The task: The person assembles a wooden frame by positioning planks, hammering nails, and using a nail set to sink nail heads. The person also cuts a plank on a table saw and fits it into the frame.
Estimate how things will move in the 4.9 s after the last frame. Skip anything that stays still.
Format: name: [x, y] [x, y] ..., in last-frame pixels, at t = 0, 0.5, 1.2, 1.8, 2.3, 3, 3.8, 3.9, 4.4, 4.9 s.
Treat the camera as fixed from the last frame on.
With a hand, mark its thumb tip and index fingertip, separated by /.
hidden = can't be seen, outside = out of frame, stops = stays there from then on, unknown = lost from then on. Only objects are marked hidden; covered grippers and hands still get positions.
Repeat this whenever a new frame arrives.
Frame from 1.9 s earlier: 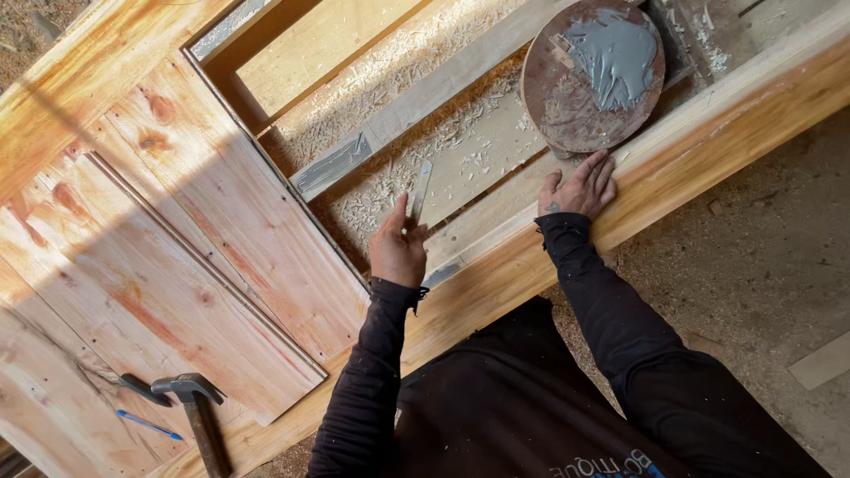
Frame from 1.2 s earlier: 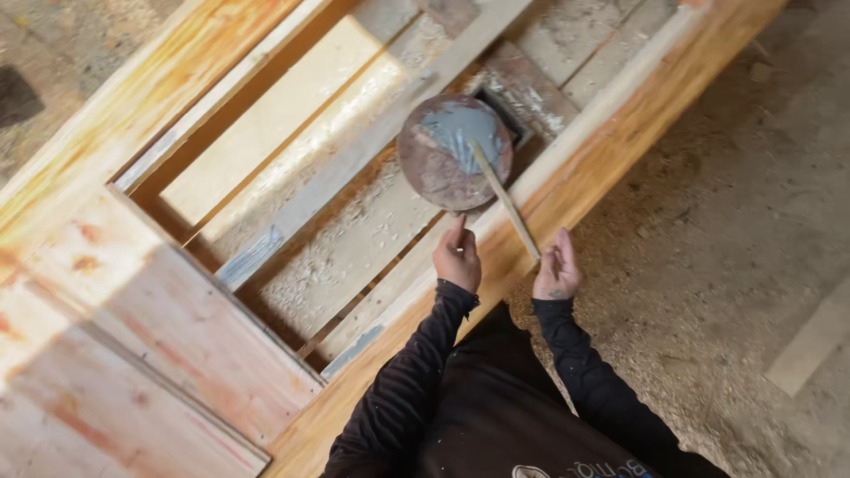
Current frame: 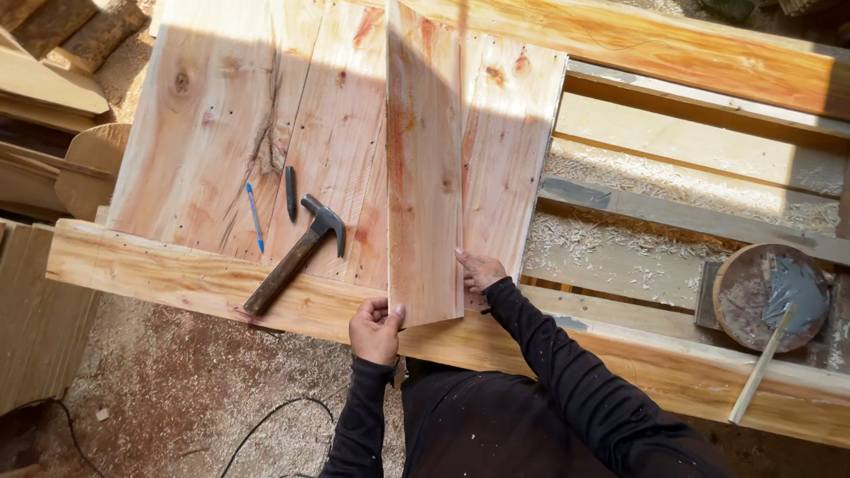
claw hammer: [297, 255] [297, 255] [297, 255] [297, 255] [297, 255] [312, 242] [529, 375] [535, 359] [545, 349] [578, 368]
wide wooden plank with red streak: [425, 159] [511, 206] [588, 199] [592, 181] [576, 236] [569, 263] [564, 266] [564, 268] [563, 263] [553, 256]
left hand: [400, 307]/[392, 302] [484, 335]/[470, 315] [537, 329]/[517, 292] [533, 319]/[511, 284] [530, 323]/[497, 288] [324, 285]/[282, 269] [522, 393]/[512, 364] [524, 385]/[513, 367] [535, 377]/[522, 366] [567, 386]/[558, 368]
right hand: [459, 254]/[464, 268] [535, 252]/[534, 263] [590, 256]/[594, 275] [586, 250]/[585, 264] [581, 311]/[596, 321] [583, 317]/[585, 308] [576, 318]/[581, 315] [576, 319]/[580, 315] [574, 317]/[580, 312] [583, 297]/[573, 302]

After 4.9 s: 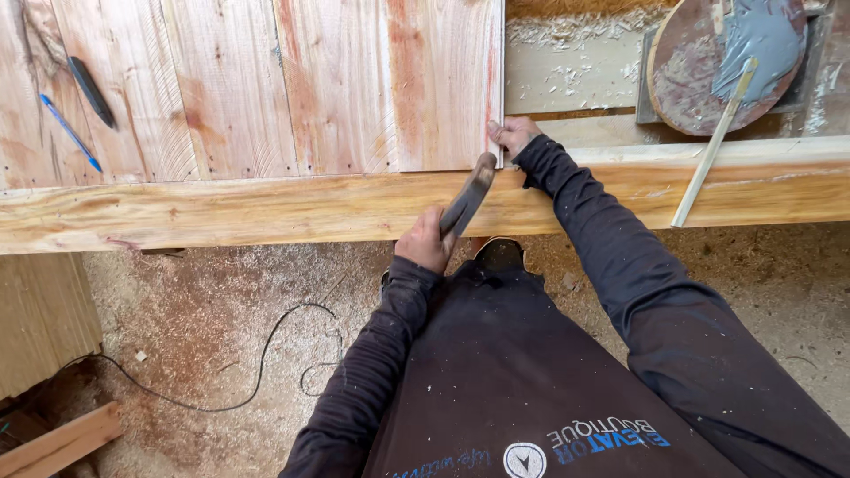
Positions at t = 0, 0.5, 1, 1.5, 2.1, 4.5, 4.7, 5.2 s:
claw hammer: [465, 202] [460, 199] [426, 187] [418, 175] outside outside outside [490, 22]
wide wooden plank with red streak: [446, 80] [437, 80] [450, 62] outside outside outside [433, 6] outside
left hand: [460, 225]/[445, 207] [457, 219]/[444, 205] [431, 215]/[415, 186] [412, 214]/[407, 176] outside outside outside [477, 41]/[495, 8]
right hand: [492, 121]/[487, 132] [486, 122]/[487, 137] [480, 132]/[490, 133] [481, 127]/[512, 110] outside outside outside [485, 148]/[512, 136]

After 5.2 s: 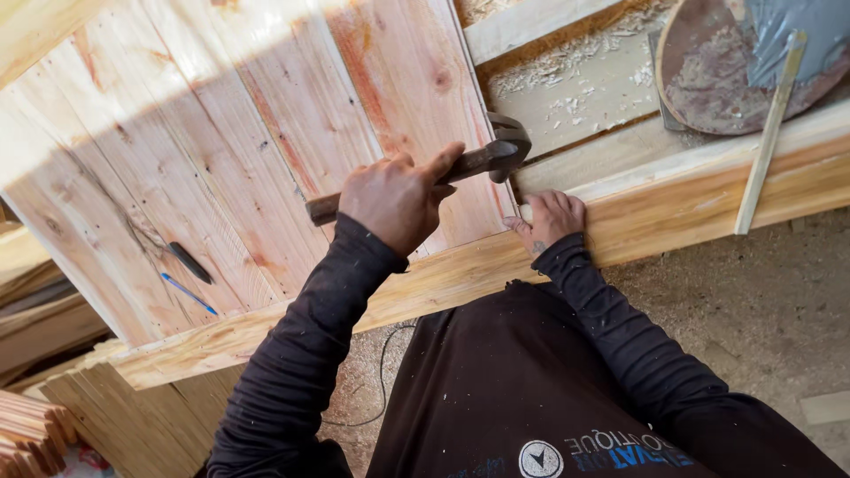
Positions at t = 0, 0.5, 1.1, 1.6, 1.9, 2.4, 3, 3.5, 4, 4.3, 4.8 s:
claw hammer: [452, 169] [539, 137] [440, 223] [399, 300] [369, 293] [352, 294] stops
left hand: [446, 189]/[454, 150] [589, 154]/[577, 147] [445, 268]/[423, 246] [405, 338]/[396, 330] [331, 356]/[313, 350] outside/[351, 472] outside outside [84, 464]/[86, 462] [92, 455]/[92, 455] [91, 463]/[91, 459]
right hand: [502, 215]/[527, 192] [511, 221]/[581, 172] [502, 220]/[549, 166] [508, 203]/[516, 145] [499, 215]/[500, 166] [313, 334]/[300, 330] outside outside [100, 458]/[100, 446] [83, 463]/[85, 449] outside

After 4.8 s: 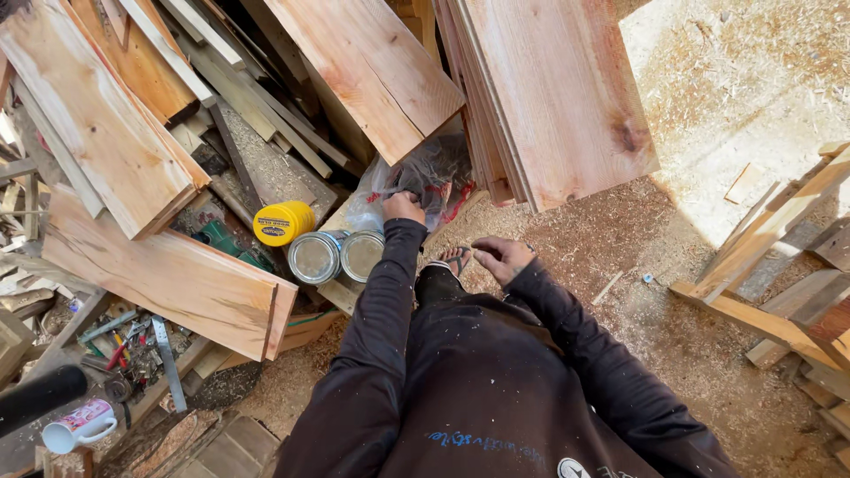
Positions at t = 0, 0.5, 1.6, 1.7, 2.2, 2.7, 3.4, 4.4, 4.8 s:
bunch of dark nails: [414, 198] [392, 208] [712, 354] [765, 410] outside outside outside outside outside
left hand: [416, 201]/[416, 195] [385, 201]/[382, 197] [743, 404]/[770, 403] [802, 467]/[833, 474] outside outside outside outside outside
right hand: [481, 253]/[477, 244] [422, 194]/[408, 199] [695, 324]/[680, 330] [734, 371]/[721, 374] outside outside outside outside outside

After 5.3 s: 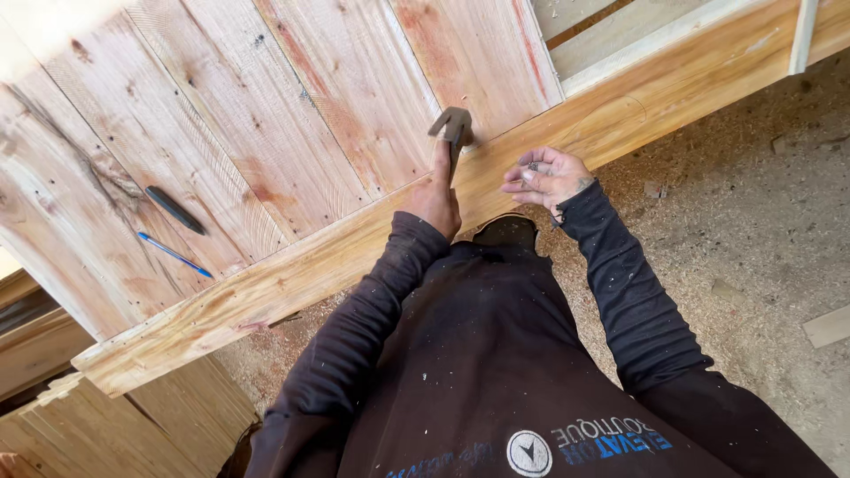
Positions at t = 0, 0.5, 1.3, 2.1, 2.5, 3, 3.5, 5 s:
claw hammer: [452, 146] [447, 124] [467, 169] [543, 72] [540, 37] [556, 107] [566, 93] [446, 167]
bunch of dark nails: [534, 167] [546, 149] [591, 134] [558, 92] [564, 89] hidden hidden [533, 107]
left hand: [453, 178]/[430, 113] [463, 192]/[438, 142] [465, 199]/[448, 163] [542, 124]/[526, 85] [551, 115]/[534, 80] [565, 129]/[548, 105] [570, 133]/[553, 114] [454, 203]/[440, 205]
right hand: [531, 169]/[526, 158] [537, 159]/[532, 153] [587, 97]/[585, 98] [555, 89]/[559, 80] [557, 94]/[560, 86] [596, 90]/[588, 83] [607, 85]/[599, 76] [522, 109]/[521, 105]

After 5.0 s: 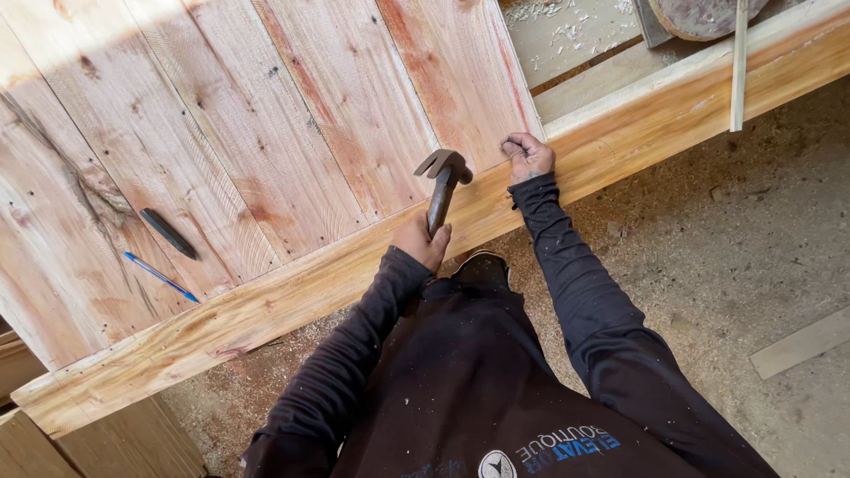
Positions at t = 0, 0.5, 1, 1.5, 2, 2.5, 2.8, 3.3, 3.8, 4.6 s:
claw hammer: [441, 193] [482, 133] [478, 151] [453, 90] [463, 133] [504, 180] [493, 191] [419, 196] [285, 105] outside
bunch of dark nails: [515, 145] [508, 149] [511, 153] [554, 182] [552, 179] [572, 165] [558, 170] [519, 145] [426, 37] hidden
left hand: [449, 225]/[435, 228] [484, 175]/[464, 168] [485, 175]/[465, 176] [479, 165]/[464, 165] [492, 189]/[474, 184] [504, 208]/[488, 204] [492, 216]/[477, 210] [415, 225]/[402, 224] [294, 132]/[280, 122] outside
right hand: [506, 147]/[505, 143] [506, 149]/[502, 145] [507, 147]/[507, 141] [555, 161]/[546, 163] [552, 158]/[546, 157] [568, 134]/[556, 142] [567, 137]/[554, 147] [522, 120]/[512, 128] [435, 14]/[430, 20] outside

